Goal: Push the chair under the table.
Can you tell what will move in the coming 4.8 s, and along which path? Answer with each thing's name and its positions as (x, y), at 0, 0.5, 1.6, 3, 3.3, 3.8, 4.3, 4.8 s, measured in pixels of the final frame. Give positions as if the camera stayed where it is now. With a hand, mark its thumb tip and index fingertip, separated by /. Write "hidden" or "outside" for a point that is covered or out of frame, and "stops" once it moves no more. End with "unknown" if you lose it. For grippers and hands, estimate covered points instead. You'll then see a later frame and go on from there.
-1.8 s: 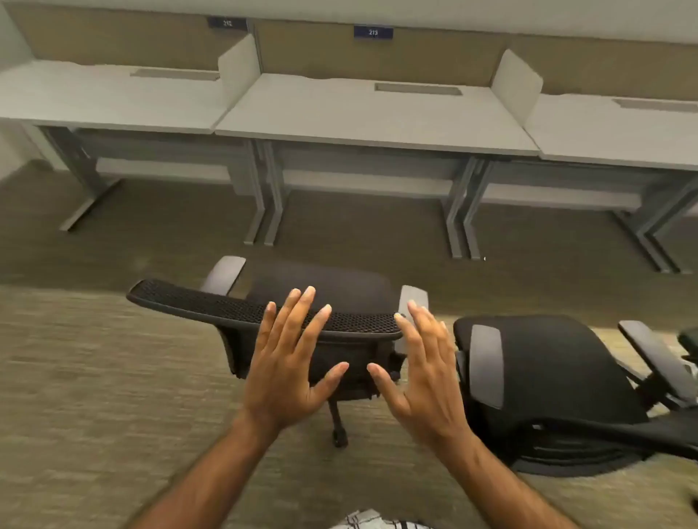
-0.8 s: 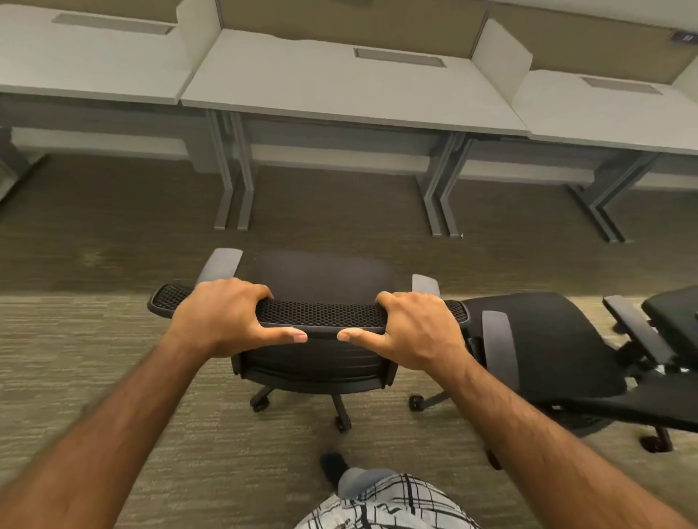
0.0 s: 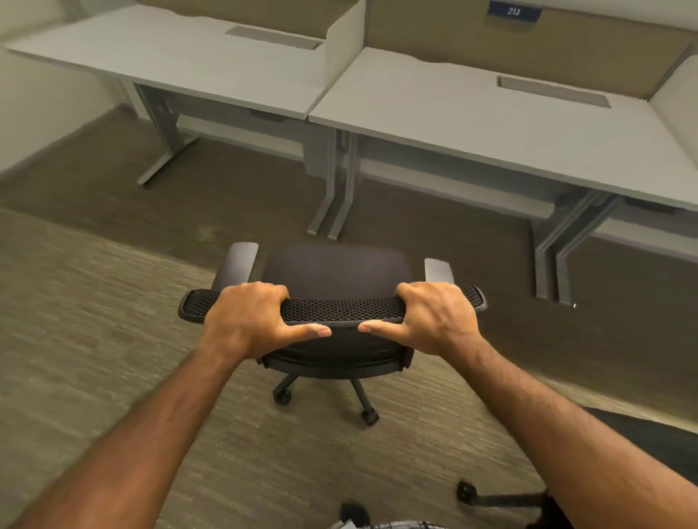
black mesh-back office chair: (334, 322) (211, 245) (63, 106) outside outside (0, 52) (0, 52) hidden
left hand: (329, 332)/(277, 315) (193, 243)/(168, 237) (24, 87)/(21, 97) outside outside/(25, 31) (74, 90)/(112, 70) (139, 168)/(184, 151) (238, 256)/(284, 251)
right hand: (363, 324)/(411, 312) (228, 235)/(282, 233) (68, 89)/(115, 103) (6, 38)/(52, 55) (34, 57)/(70, 44) (93, 104)/(136, 89) (148, 177)/(204, 172) (206, 276)/(272, 308)

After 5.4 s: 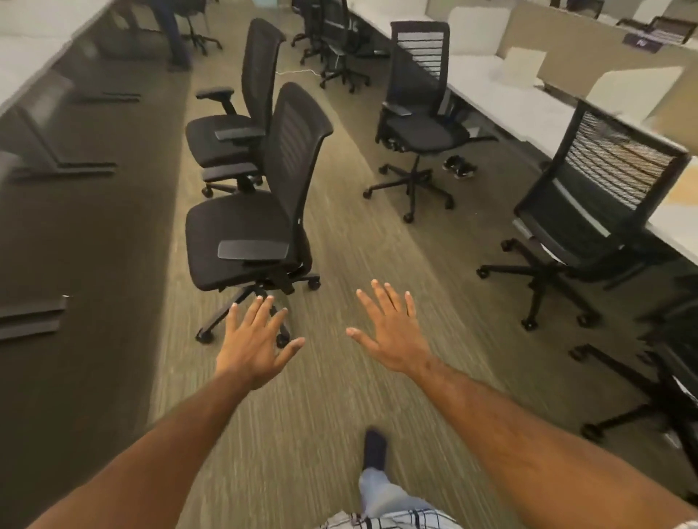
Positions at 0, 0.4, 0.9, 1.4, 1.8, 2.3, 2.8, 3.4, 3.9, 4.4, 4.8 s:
black mesh-back office chair: (260, 218) (260, 218) (260, 218) (260, 218) (265, 214) (261, 212) (263, 216) (252, 214) (221, 228) (191, 258) (156, 287)
left hand: (300, 336)/(285, 308) (351, 247)/(327, 237) (378, 191)/(358, 190) (384, 119)/(362, 116) (335, 98)/(310, 112) (330, 104)/(312, 123) (324, 96)/(303, 120) (297, 92)/(282, 121) (267, 108)/(248, 139) (227, 134)/(208, 166) (182, 152)/(162, 188)
right hand: (351, 327)/(362, 287) (388, 240)/(388, 220) (394, 182)/(391, 173) (378, 137)/(372, 129) (351, 97)/(337, 89) (307, 91)/(290, 87) (294, 95)/(288, 104) (274, 96)/(269, 100) (243, 109)/(238, 119) (199, 132)/(194, 142) (147, 153)/(144, 164)

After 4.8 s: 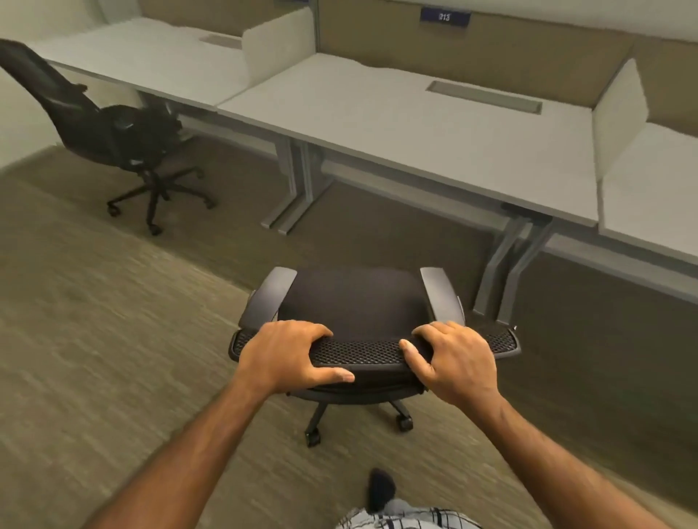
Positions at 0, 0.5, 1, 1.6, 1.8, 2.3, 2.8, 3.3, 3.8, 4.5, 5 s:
black mesh-back office chair: (354, 340) (333, 284) (302, 228) (292, 194) (293, 186) (288, 180) (281, 172) stops
left hand: (355, 374)/(333, 333) (317, 257)/(303, 242) (241, 164)/(244, 170) (238, 118)/(236, 129) (236, 112)/(235, 124) (236, 100)/(237, 113) (277, 126)/(294, 122) (309, 221)/(334, 209) (380, 384)/(425, 365) outside unknown
right hand: (404, 338)/(419, 341) (363, 239)/(372, 243) (293, 178)/(325, 195) (272, 134)/(304, 150) (272, 124)/(302, 141) (265, 111)/(297, 133) (297, 154)/(328, 140) (327, 266)/(374, 263) (380, 460)/(448, 497) outside unknown

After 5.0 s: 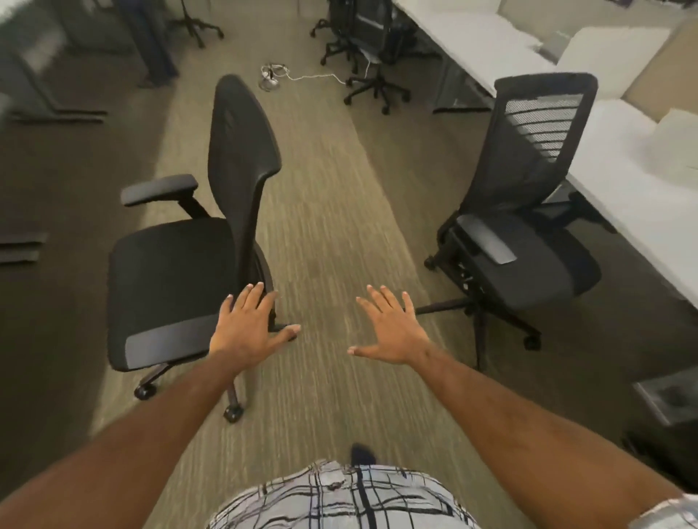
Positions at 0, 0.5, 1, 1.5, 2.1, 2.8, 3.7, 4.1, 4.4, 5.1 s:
black mesh-back office chair: (202, 267) (202, 267) (205, 246) (202, 251) (198, 247) (97, 261) outside outside outside outside
left hand: (297, 322)/(274, 288) (274, 172)/(246, 165) (282, 126)/(240, 128) (273, 117)/(245, 134) (237, 119)/(206, 149) (103, 163)/(57, 193) outside outside outside outside
right hand: (349, 348)/(361, 293) (318, 187)/(316, 159) (248, 88)/(237, 84) (230, 104)/(238, 111) (196, 101)/(210, 107) (79, 143)/(99, 156) outside outside outside outside

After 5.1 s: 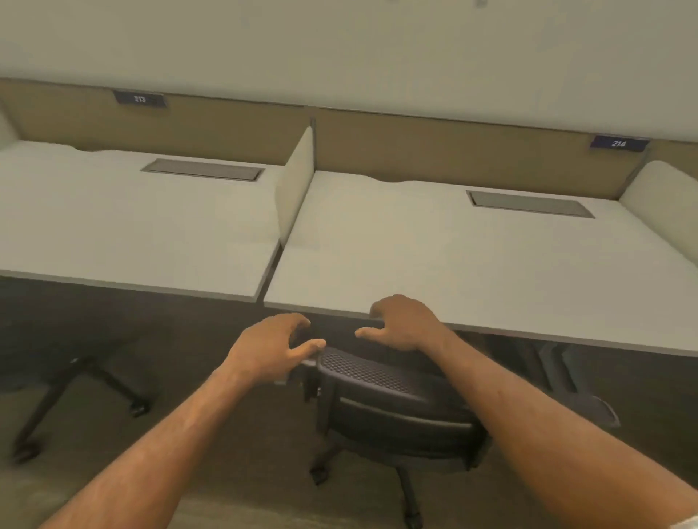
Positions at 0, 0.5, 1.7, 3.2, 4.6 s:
left hand: (316, 342)/(301, 319) (29, 462)/outside outside unknown
right hand: (349, 329)/(368, 318) (110, 387)/(92, 332) outside outside outside

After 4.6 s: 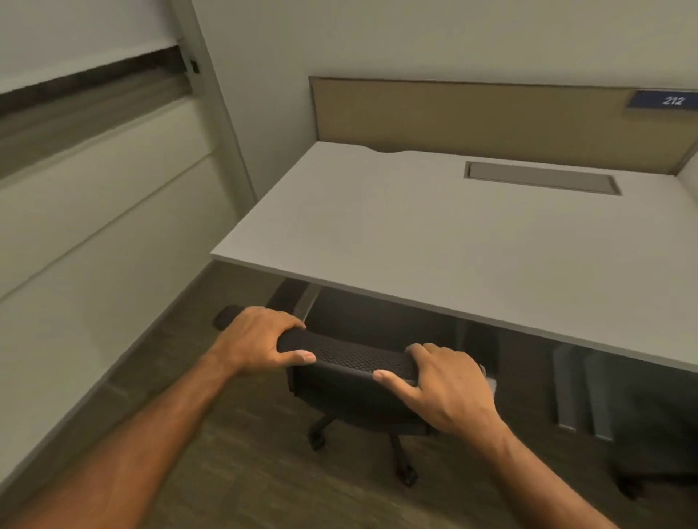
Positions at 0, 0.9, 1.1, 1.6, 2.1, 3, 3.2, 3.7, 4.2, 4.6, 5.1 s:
black mesh-back office chair: (360, 376) (385, 385) (396, 380) (421, 366) (426, 360) (431, 328) (431, 328) (431, 328) hidden hidden hidden
black mesh-back office chair: (665, 453) (665, 453) (665, 453) (665, 453) (665, 453) (665, 453) (665, 453) (665, 453) (665, 453) (665, 453) outside
left hand: (316, 348)/(304, 326) (337, 369)/(333, 337) (355, 356)/(350, 327) (443, 326)/(419, 302) (458, 312)/(433, 290) outside outside outside outside unknown
right hand: (376, 367)/(411, 361) (414, 360)/(447, 395) (431, 347)/(463, 381) (507, 310)/(533, 335) (524, 303)/(539, 321) outside outside outside outside unknown

